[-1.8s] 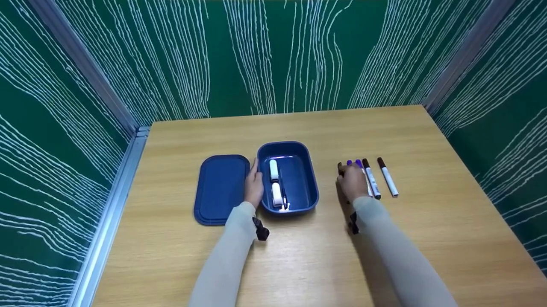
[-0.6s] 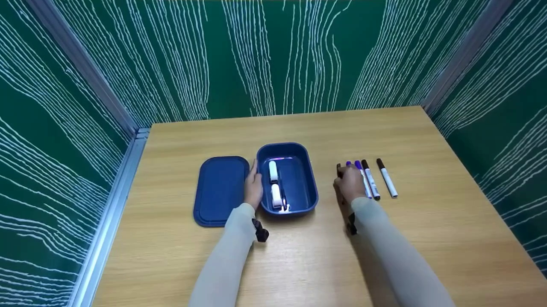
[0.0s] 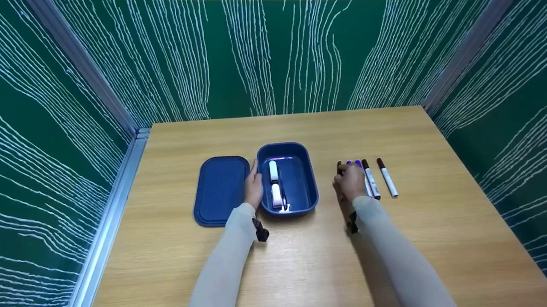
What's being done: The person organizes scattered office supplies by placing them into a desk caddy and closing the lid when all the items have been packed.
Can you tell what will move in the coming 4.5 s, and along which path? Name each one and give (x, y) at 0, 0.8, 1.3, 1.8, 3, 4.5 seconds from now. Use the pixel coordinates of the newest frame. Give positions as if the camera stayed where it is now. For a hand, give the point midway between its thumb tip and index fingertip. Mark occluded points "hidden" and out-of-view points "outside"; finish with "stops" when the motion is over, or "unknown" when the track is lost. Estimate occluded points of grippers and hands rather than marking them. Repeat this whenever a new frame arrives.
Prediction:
thin black pen: (341, 177) (339, 174) (335, 171) (330, 169) (306, 170) (287, 179)
right hand: (350, 169) (344, 162) (342, 158) (338, 156) (313, 157) (297, 172)

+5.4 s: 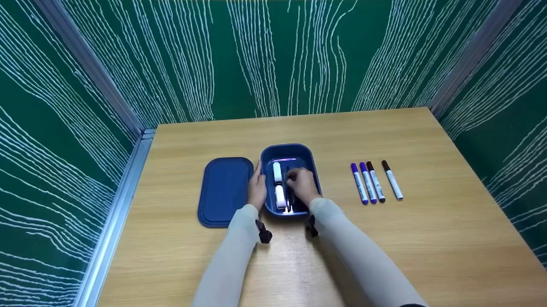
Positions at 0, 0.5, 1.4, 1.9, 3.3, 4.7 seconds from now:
right hand: (299, 177) (297, 177) (297, 172) (317, 157) (364, 171) (363, 172)

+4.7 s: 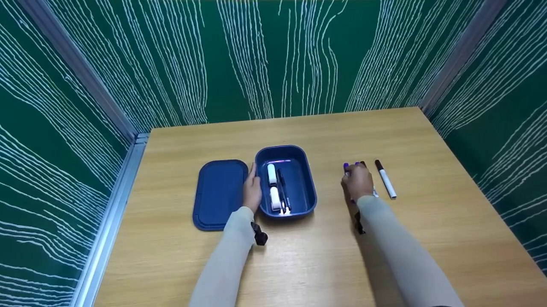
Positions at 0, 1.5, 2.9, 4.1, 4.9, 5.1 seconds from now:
white marker with purple cap: (350, 182) (340, 175) (324, 173) (304, 175) (295, 180) (293, 180)
right hand: (356, 171) (345, 163) (330, 161) (311, 163) (302, 167) (300, 169)

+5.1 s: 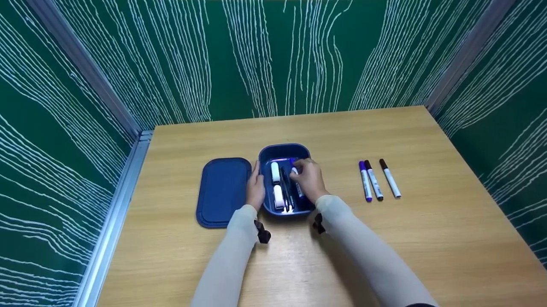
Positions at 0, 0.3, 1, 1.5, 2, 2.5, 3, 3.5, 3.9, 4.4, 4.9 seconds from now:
right hand: (303, 167) (300, 170) (299, 174) (300, 175) (300, 176) (300, 176) (305, 163) (346, 157) (369, 165) (370, 170) (372, 170)

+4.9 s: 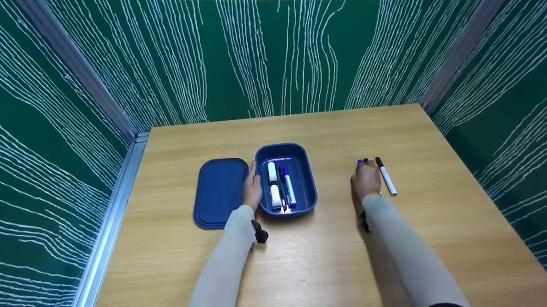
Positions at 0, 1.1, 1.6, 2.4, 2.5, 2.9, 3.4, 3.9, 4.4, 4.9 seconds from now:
white marker with purple cap: (362, 179) (357, 179) (350, 173) (334, 167) (331, 168) (316, 168) (303, 172) (295, 178) (293, 182) (293, 185)
right hand: (369, 168) (367, 172) (358, 161) (341, 156) (338, 156) (324, 156) (310, 162) (303, 167) (300, 174) (298, 178)

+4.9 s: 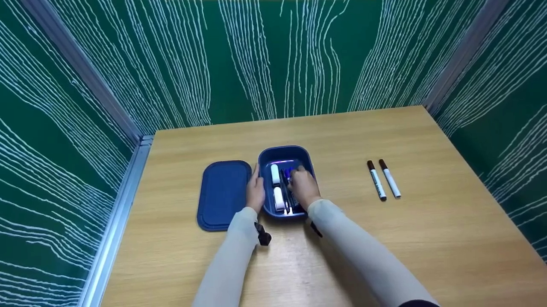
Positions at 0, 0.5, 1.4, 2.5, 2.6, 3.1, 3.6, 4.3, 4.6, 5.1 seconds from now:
printed white marker with dark brown cap: (376, 180) (376, 180) (376, 180) hidden hidden hidden hidden (365, 180) (359, 177) (354, 172)
right hand: (301, 181) (303, 180) (305, 174) (377, 156) (377, 159) (377, 167) (381, 167) (375, 171) (368, 166) (361, 161)

